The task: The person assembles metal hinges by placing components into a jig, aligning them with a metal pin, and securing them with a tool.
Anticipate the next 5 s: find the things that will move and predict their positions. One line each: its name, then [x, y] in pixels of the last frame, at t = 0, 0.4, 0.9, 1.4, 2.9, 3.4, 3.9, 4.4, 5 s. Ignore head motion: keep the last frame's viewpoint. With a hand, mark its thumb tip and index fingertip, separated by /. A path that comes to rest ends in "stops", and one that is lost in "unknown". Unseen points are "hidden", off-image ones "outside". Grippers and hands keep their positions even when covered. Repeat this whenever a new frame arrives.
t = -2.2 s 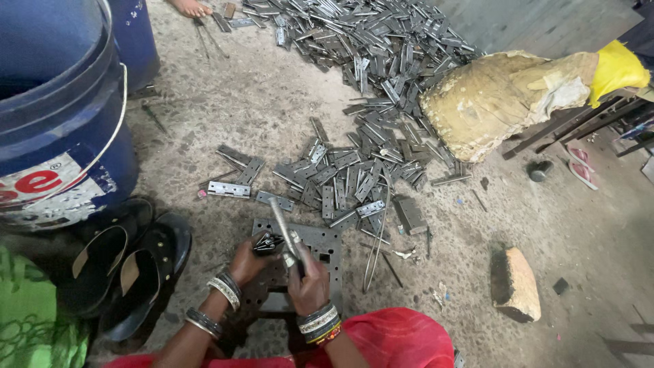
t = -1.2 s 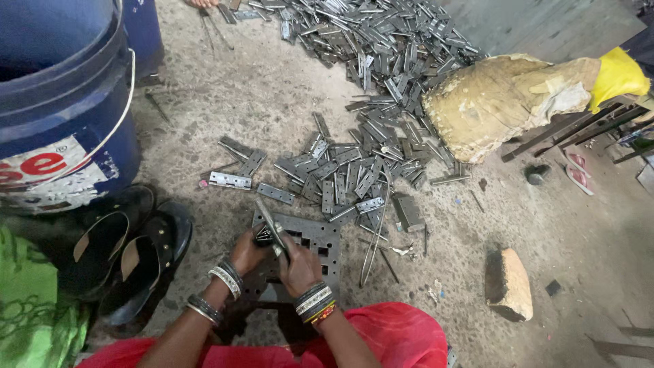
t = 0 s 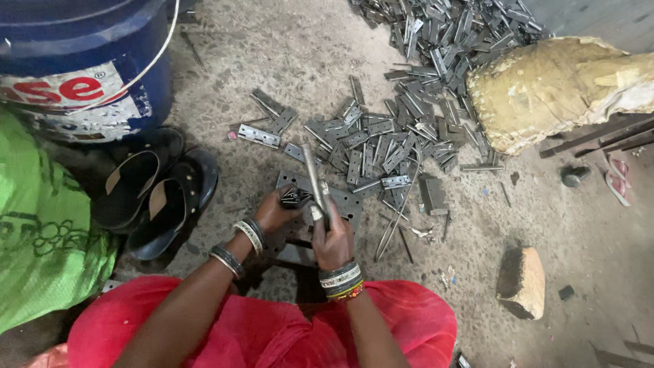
metal rod tool: [316, 182] [308, 190] [315, 184] [304, 195] [357, 194] [370, 210] [375, 211] [379, 214] [374, 214]
stack of metal hinges: [294, 197] [292, 197] [295, 198] [290, 199] [293, 199] [291, 189] [229, 121] hidden hidden
left hand: [301, 211]/[298, 190] [299, 212]/[298, 194] [299, 213]/[298, 190] [299, 214]/[300, 192] [298, 215]/[291, 187] [300, 205]/[290, 190] [269, 97]/[248, 73] [212, 48]/[184, 24] [263, 131]/[235, 85]
right hand: [316, 215]/[321, 195] [312, 219]/[316, 200] [314, 218]/[321, 196] [309, 218]/[314, 198] [356, 222]/[366, 206] [363, 234]/[374, 221] [368, 235]/[376, 223] stops

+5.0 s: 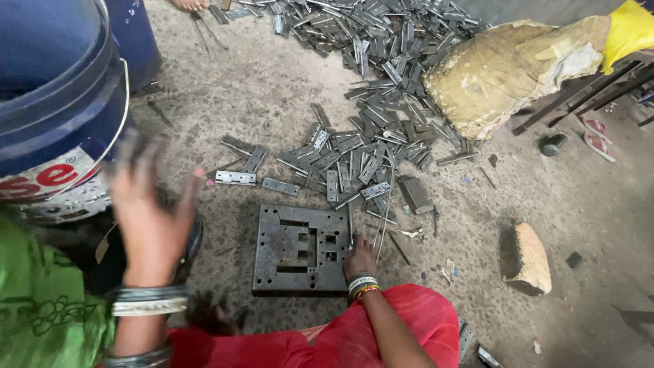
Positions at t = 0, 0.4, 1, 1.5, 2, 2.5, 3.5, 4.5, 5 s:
steel hinge: hidden hidden hidden [268, 211] [266, 208] [267, 216] [260, 246] stops
dark steel hinge: [332, 185] [332, 185] [332, 185] [332, 185] [332, 185] [332, 185] [330, 185] [276, 232] [280, 244]
grey steel hinge: [281, 187] [281, 187] [281, 187] [281, 187] [281, 187] [281, 187] [281, 187] [281, 187] [267, 184]
left hand: [203, 174]/[166, 142] [278, 261]/[276, 230] [276, 245]/[269, 226] [271, 223]/[257, 224] [270, 221]/[265, 214] [264, 225]/[258, 221] [265, 250]/[265, 236] [270, 242]/[261, 222] [267, 247]/[264, 231]
right hand: [352, 251]/[358, 238] [340, 223]/[345, 208] [318, 190]/[321, 186] [290, 230]/[288, 220] [283, 233]/[279, 228] [293, 226]/[289, 224] [335, 198]/[333, 184] [290, 231]/[296, 222] [279, 192]/[273, 181]

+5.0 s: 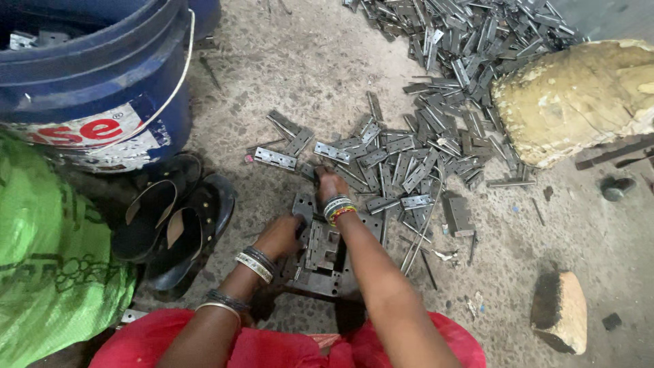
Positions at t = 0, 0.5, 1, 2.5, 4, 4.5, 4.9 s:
grey steel hinge: [310, 173] [345, 191] [349, 221] [330, 246] hidden hidden hidden
shiny steel hinge: [332, 152] [332, 152] [332, 152] [351, 175] hidden hidden hidden
shiny steel hinge: [275, 158] [275, 158] [275, 158] [275, 158] [268, 152] [347, 181] [362, 217]
left hand: [301, 244]/[301, 226] [302, 242]/[302, 221] [304, 243]/[299, 222] [295, 241]/[297, 222] [297, 235]/[292, 219] stops
right hand: [321, 185]/[318, 172] [350, 213]/[353, 190] [355, 235]/[358, 219] [358, 202]/[359, 187] [281, 165]/[278, 152] [359, 202]/[355, 189] [368, 238]/[374, 223]

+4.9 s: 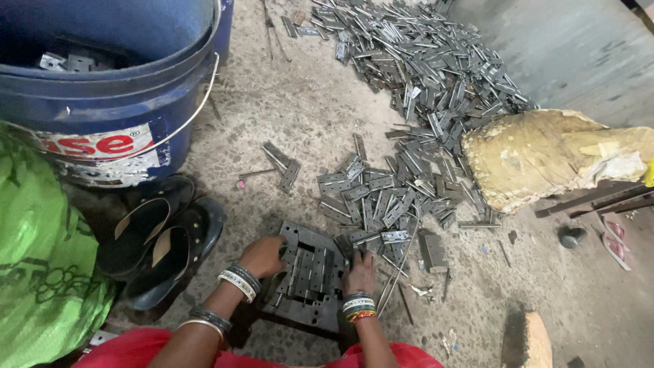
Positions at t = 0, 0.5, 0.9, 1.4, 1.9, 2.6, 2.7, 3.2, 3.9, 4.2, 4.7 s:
shiny steel hinge: [344, 246] [343, 244] [347, 241] [317, 245] [309, 246] [313, 263] [311, 266] [321, 281] stops
left hand: [284, 264]/[283, 239] [286, 262]/[285, 239] [301, 252]/[290, 232] [307, 250]/[305, 245] [304, 253]/[297, 245] [303, 274]/[299, 256] [302, 279]/[299, 255] [303, 324]/[303, 280] [294, 342]/[303, 289] [301, 355]/[303, 295] [301, 354]/[303, 295]
right hand: [350, 265]/[356, 251] [346, 269]/[354, 255] [345, 257]/[353, 248] [319, 263]/[317, 250] [311, 267]/[315, 257] [318, 294]/[327, 279] [317, 299]/[323, 285] [310, 311]/[318, 300] [317, 308]/[327, 295] [320, 314]/[327, 302] [322, 317]/[327, 308]

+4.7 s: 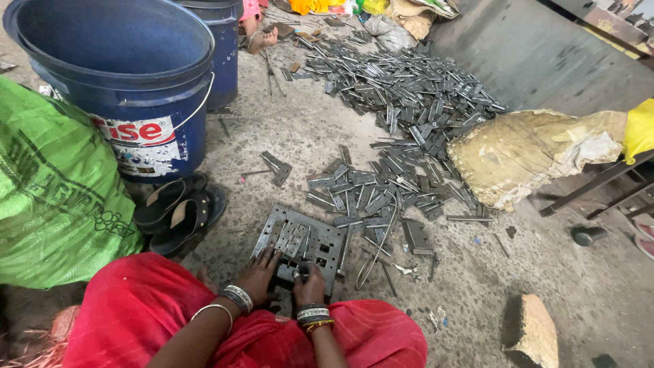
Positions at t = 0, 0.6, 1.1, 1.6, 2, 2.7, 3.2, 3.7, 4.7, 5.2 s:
left hand: [277, 299]/[278, 248] [280, 299]/[280, 251] [280, 299]/[282, 252] [277, 298]/[287, 252] [277, 294]/[287, 252] [279, 287]/[287, 252] [271, 287]/[286, 255] [269, 289]/[283, 257] [268, 286]/[284, 257] [265, 284]/[282, 257]
right hand: [298, 273]/[302, 266] [298, 273]/[304, 264] [298, 273]/[304, 265] [298, 273]/[303, 265] [294, 276]/[310, 262] [294, 274]/[317, 260] [290, 281]/[308, 263] [287, 280]/[302, 261] stops

